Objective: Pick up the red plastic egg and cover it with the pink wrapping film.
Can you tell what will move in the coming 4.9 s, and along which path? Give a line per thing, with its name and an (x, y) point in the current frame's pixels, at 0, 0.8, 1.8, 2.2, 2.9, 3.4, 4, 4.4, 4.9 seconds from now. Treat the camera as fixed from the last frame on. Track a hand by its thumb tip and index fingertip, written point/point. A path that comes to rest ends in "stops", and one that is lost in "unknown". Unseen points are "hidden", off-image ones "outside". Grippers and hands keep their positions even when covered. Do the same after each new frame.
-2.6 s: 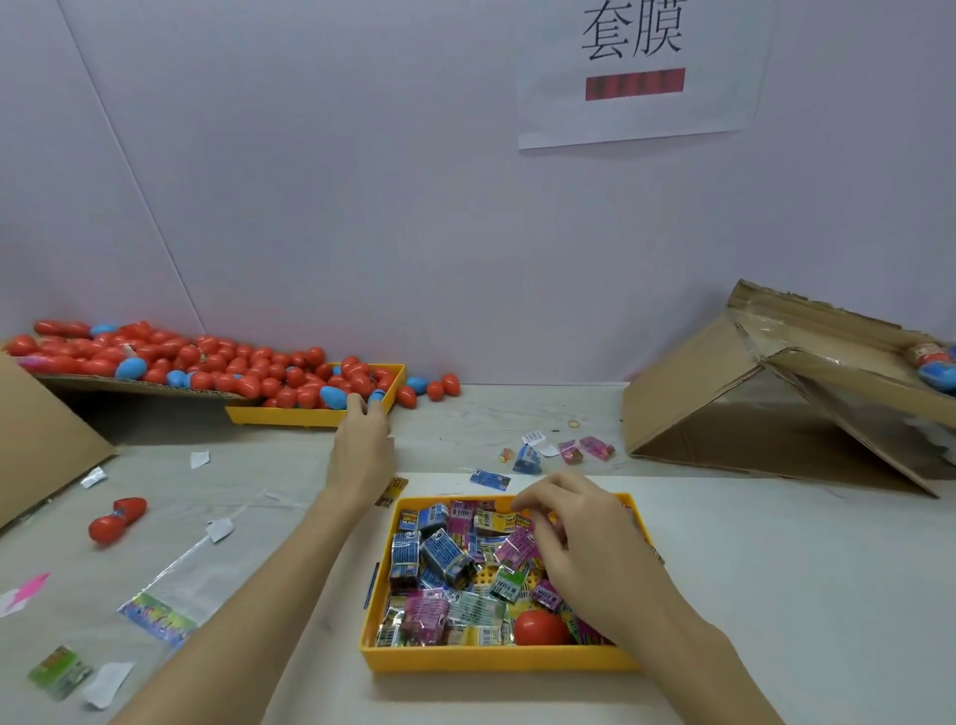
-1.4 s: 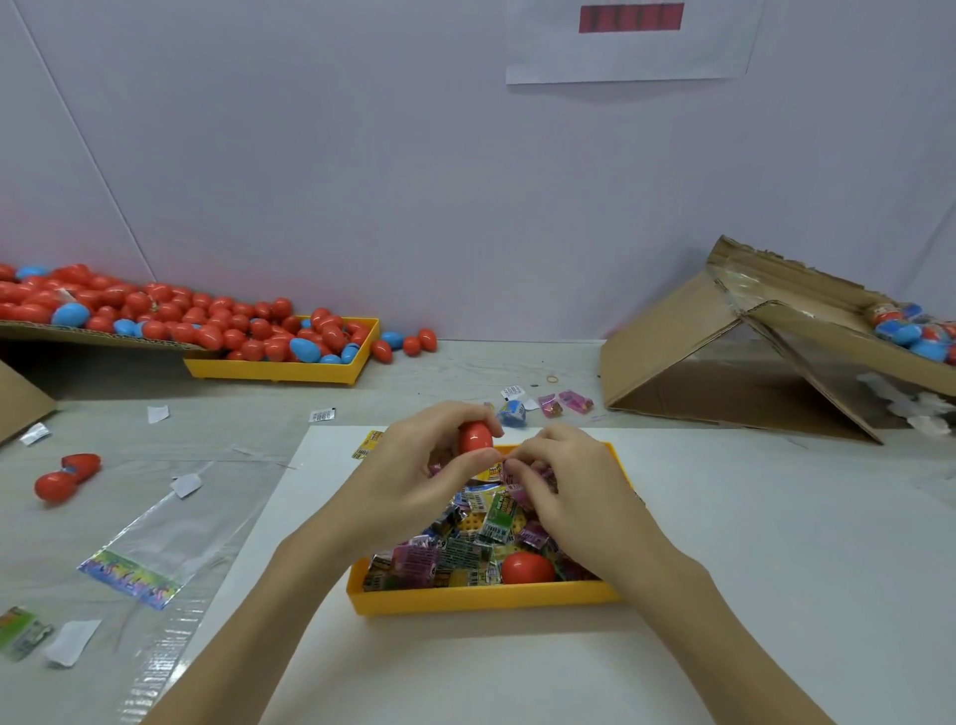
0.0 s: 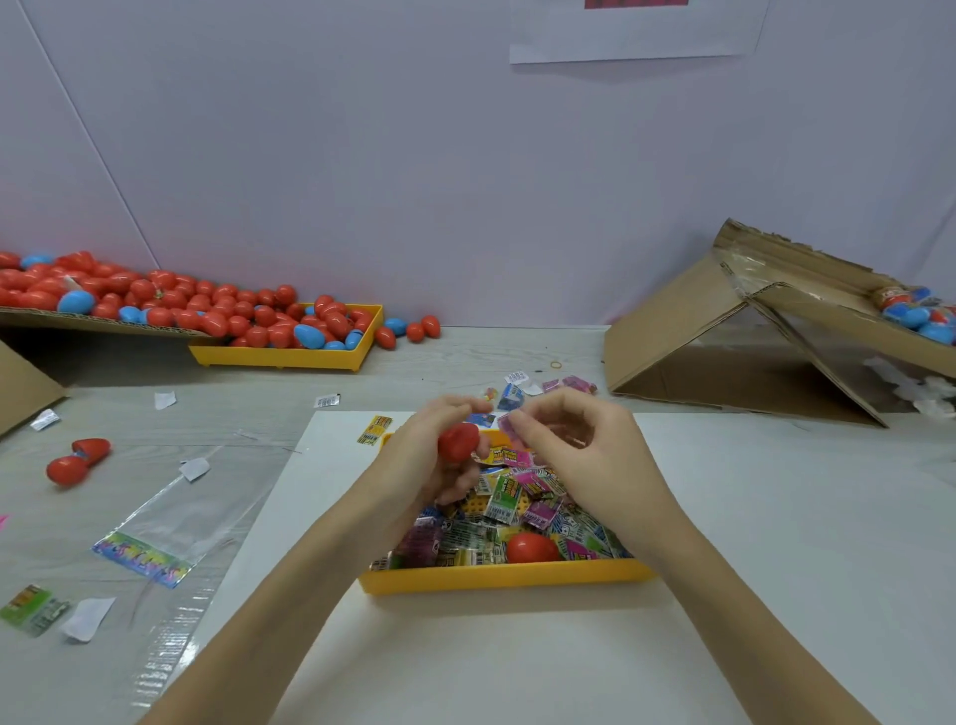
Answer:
red plastic egg: (459, 442) (499, 426) (506, 431) (468, 440) (476, 428) (494, 416) (498, 418) (530, 436) (578, 463)
pink wrapping film: (511, 426) (543, 415) (533, 413) (529, 419) (539, 403) (525, 414) (528, 416) (555, 408) (585, 399)
left hand: (470, 410)/(490, 414) (499, 397)/(505, 396) (513, 426)/(519, 395) (521, 424)/(520, 427) (497, 426)/(482, 405) (518, 444)/(505, 375) (517, 440)/(517, 390) (547, 461)/(541, 396) (582, 482)/(581, 415)
right hand: (511, 416)/(514, 424) (546, 393)/(537, 394) (541, 399)/(532, 393) (521, 418)/(525, 380) (539, 401)/(528, 400) (530, 410)/(522, 414) (537, 405)/(522, 414) (567, 390)/(538, 397) (581, 389)/(568, 397)

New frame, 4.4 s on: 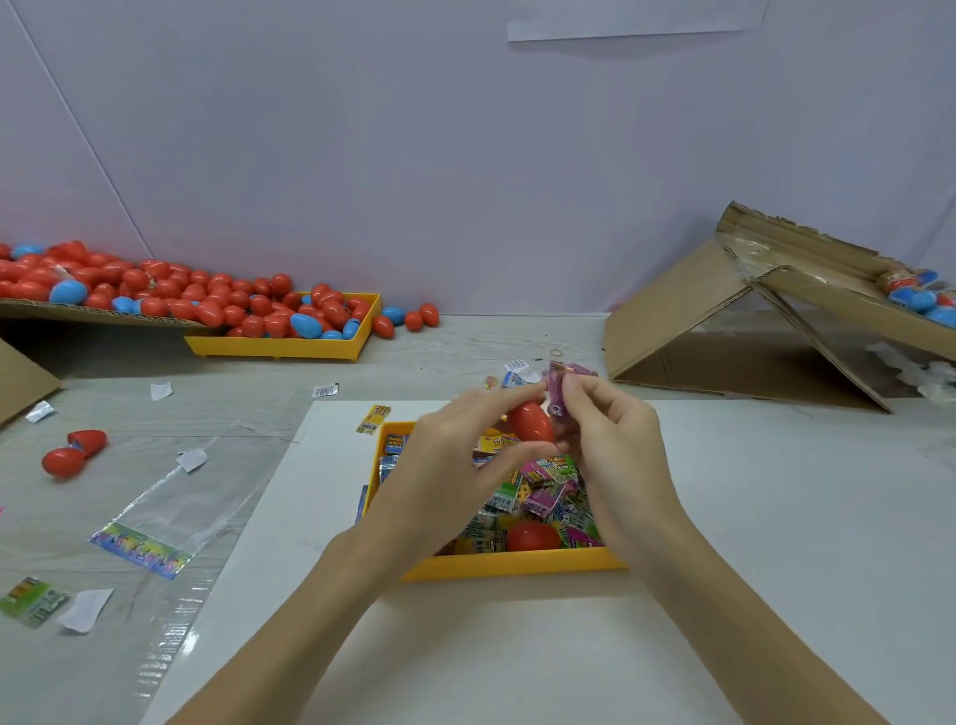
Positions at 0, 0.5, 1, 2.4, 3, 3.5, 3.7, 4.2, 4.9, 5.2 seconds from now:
red plastic egg: (530, 423) (580, 450) (582, 442) (506, 388) (503, 388) (499, 390) (492, 391) (490, 397) (503, 388) (511, 391)
pink wrapping film: (556, 395) (586, 385) (592, 378) (534, 387) (538, 389) (528, 392) (520, 388) (516, 390) (522, 399) (527, 402)
left hand: (547, 449)/(541, 382) (583, 469)/(582, 402) (594, 462)/(589, 394) (519, 406)/(522, 351) (518, 407)/(520, 349) (525, 409)/(524, 359) (521, 409)/(515, 362) (521, 418)/(485, 366) (512, 412)/(502, 357) (509, 406)/(504, 353)
right hand: (567, 376)/(538, 384) (582, 375)/(568, 383) (593, 360)/(569, 368) (546, 365)/(524, 389) (554, 363)/(524, 387) (539, 369)/(515, 385) (531, 376)/(508, 383) (518, 393)/(494, 405) (525, 383)/(497, 413) (521, 381)/(497, 406)

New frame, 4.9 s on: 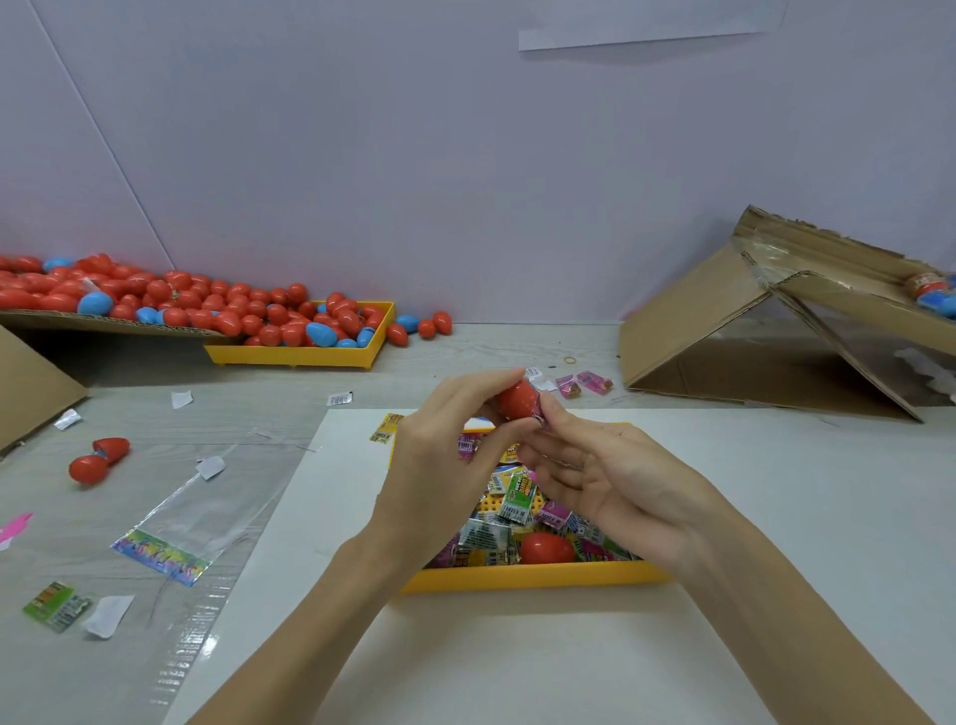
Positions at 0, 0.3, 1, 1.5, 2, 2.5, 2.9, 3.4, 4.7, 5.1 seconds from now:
red plastic egg: (517, 399) (525, 402) (525, 407) (515, 407) (512, 409) (755, 211) hidden hidden hidden hidden
pink wrapping film: (536, 410) (542, 413) (529, 405) (513, 407) (514, 410) (753, 216) hidden hidden hidden hidden
red plastic egg: (427, 329) (427, 329) (427, 329) (427, 329) (427, 329) (427, 329) (427, 329) (431, 322) (452, 393) (459, 421)
left hand: (526, 423)/(516, 368) (523, 417)/(518, 364) (533, 421)/(526, 372) (525, 427)/(509, 379) (529, 428)/(510, 381) (511, 417)/(497, 363) (489, 431)/(486, 427) (441, 353)/(435, 330) (442, 381)/(468, 380) (474, 425)/(490, 399)
right hand: (539, 394)/(511, 424) (535, 393)/(511, 417) (539, 385)/(502, 420) (536, 394)/(493, 399) (527, 397)/(485, 406) (757, 238)/(694, 248) (609, 374)/(584, 382) (567, 410)/(552, 415) (528, 453)/(526, 430) (526, 453)/(535, 450)

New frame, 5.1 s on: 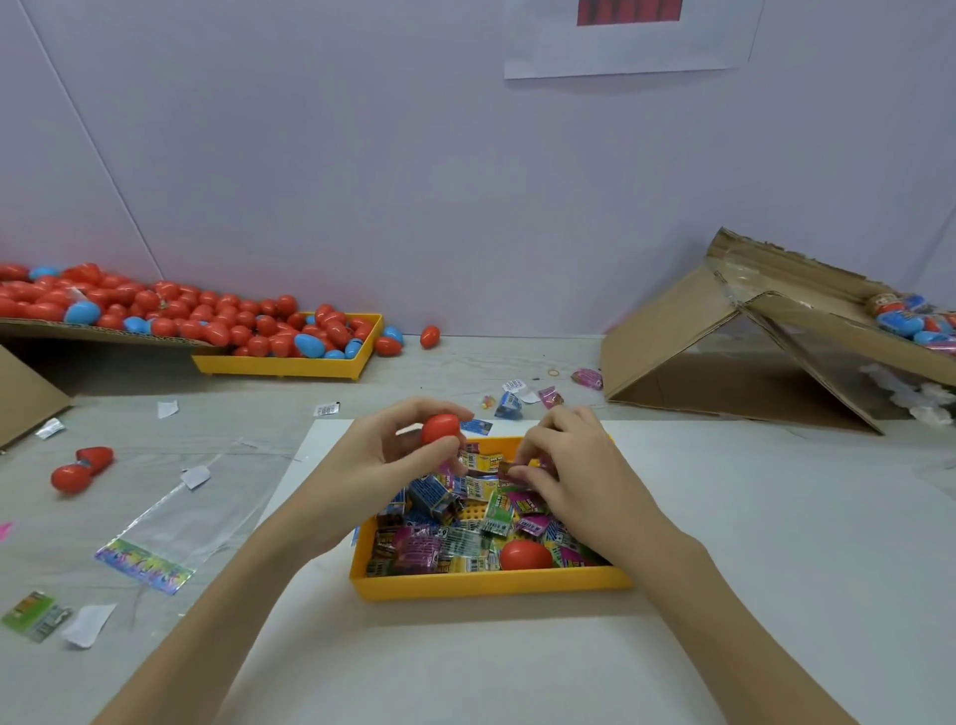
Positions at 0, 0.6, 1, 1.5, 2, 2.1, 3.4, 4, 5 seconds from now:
red plastic egg: (441, 431) (458, 449) (446, 462) (447, 480) (481, 455) (488, 452) (495, 458) (462, 460) (479, 447)
pink wrapping film: (518, 471) (523, 429) (501, 433) (503, 472) (523, 429) (520, 433) (512, 431) (499, 442) (508, 435)
left hand: (456, 435)/(472, 410) (469, 427)/(491, 427) (516, 459)/(495, 447) (500, 489)/(490, 495) (495, 477)/(481, 407) (497, 477)/(478, 405) (499, 475)/(503, 420) (501, 448)/(503, 462) (490, 449)/(492, 399)
right hand: (507, 463)/(516, 460) (525, 422)/(525, 423) (513, 421)/(510, 411) (499, 469)/(485, 458) (524, 416)/(518, 420) (520, 416)/(513, 420) (516, 417)/(506, 424) (500, 430)/(497, 437) (516, 423)/(507, 425)

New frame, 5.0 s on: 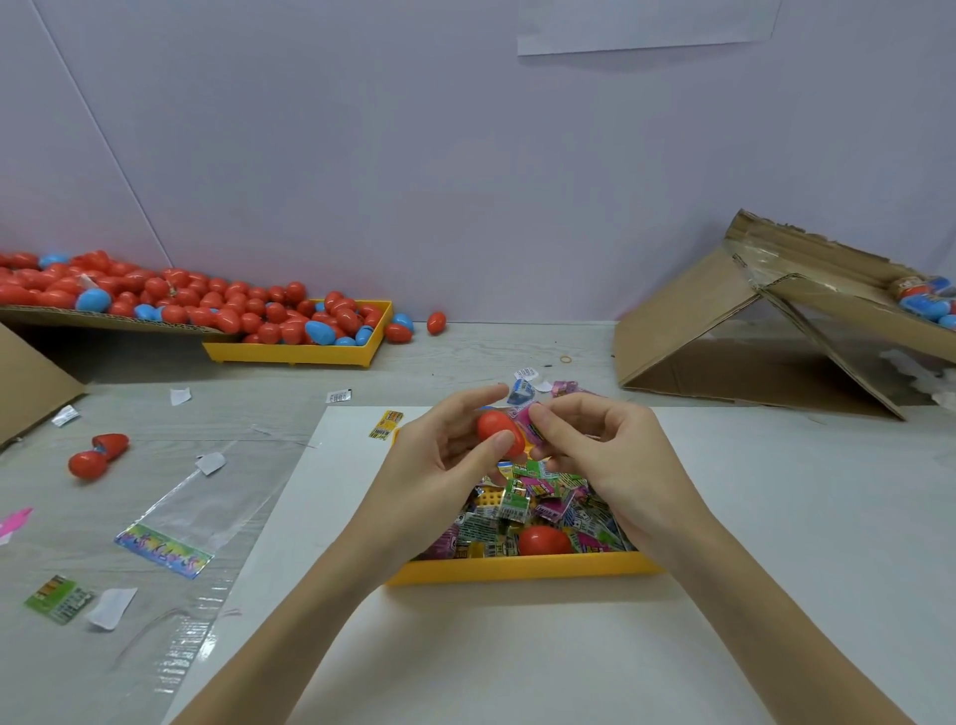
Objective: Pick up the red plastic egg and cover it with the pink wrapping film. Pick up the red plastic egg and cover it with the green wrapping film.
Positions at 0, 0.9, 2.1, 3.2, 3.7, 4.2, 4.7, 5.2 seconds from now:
red plastic egg: (500, 432) (494, 422) (505, 422) (774, 208) (918, 289) stops
pink wrapping film: (527, 420) (520, 408) (515, 428) (770, 206) (920, 285) stops
red plastic egg: (436, 321) (436, 321) (436, 321) (436, 321) (436, 321) (456, 332) (482, 347) (497, 405)
green wrapping film: hidden hidden hidden hidden (538, 464) (538, 464) (540, 466) (524, 450)
left hand: (509, 434)/(510, 384) (508, 435)/(508, 400) (501, 440)/(514, 387) (466, 403)/(488, 406) (453, 364)/(456, 363) (455, 334)/(449, 328) (496, 363)/(495, 342) (505, 416)/(508, 392)
right hand: (535, 408)/(524, 410) (519, 421)/(512, 416) (511, 410)/(494, 441) (747, 199)/(715, 209) (567, 385)/(553, 381) (543, 404)/(530, 411) (517, 468)/(510, 436) (520, 444)/(527, 448)

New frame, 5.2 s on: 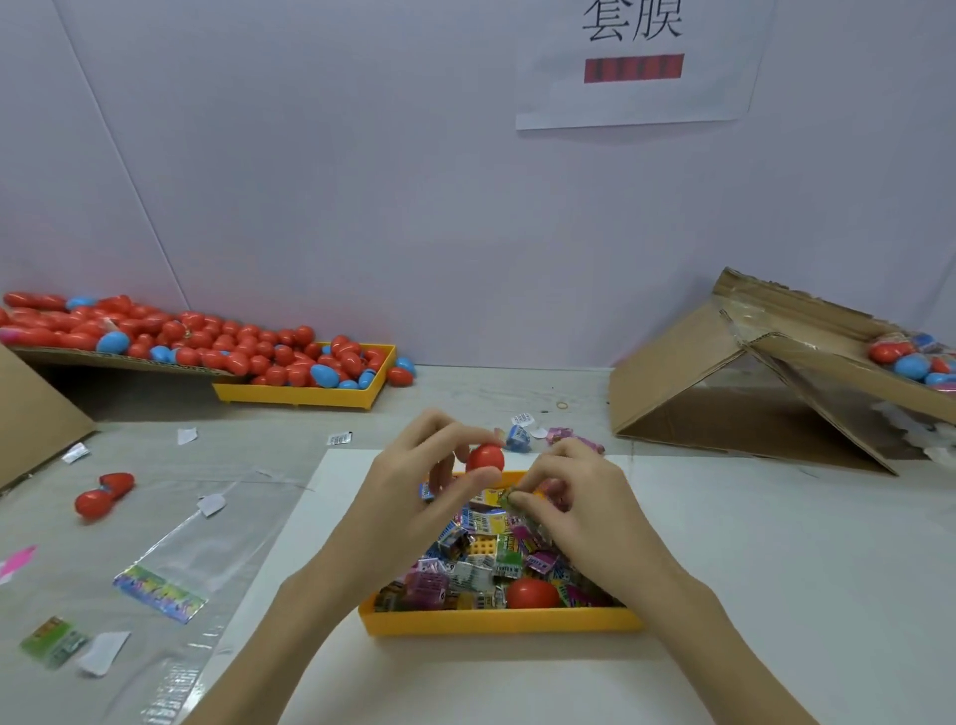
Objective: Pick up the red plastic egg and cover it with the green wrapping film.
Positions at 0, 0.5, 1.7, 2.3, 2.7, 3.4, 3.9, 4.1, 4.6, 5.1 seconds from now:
red plastic egg: (484, 459) (502, 461) (484, 478) (508, 488) (504, 486) (499, 482) (495, 480) (495, 474) (496, 467) (503, 473)
green wrapping film: (514, 499) (557, 443) (535, 461) (528, 458) (522, 461) (526, 465) (516, 467) (517, 462) (515, 467) (519, 480)
left hand: (493, 468)/(498, 443) (498, 472)/(494, 441) (495, 478)/(509, 439) (518, 505)/(512, 449) (515, 500)/(511, 452) (510, 497)/(508, 454) (513, 498)/(499, 457) (511, 497)/(502, 447) (505, 491)/(496, 428) (505, 492)/(509, 428)
right hand: (510, 494)/(518, 498) (549, 457)/(542, 437) (530, 461)/(534, 475) (526, 460)/(523, 465) (527, 461)/(520, 466) (522, 467)/(516, 463) (520, 464)/(511, 458) (518, 464)/(507, 463) (513, 457)/(498, 479) (514, 467)/(487, 481)

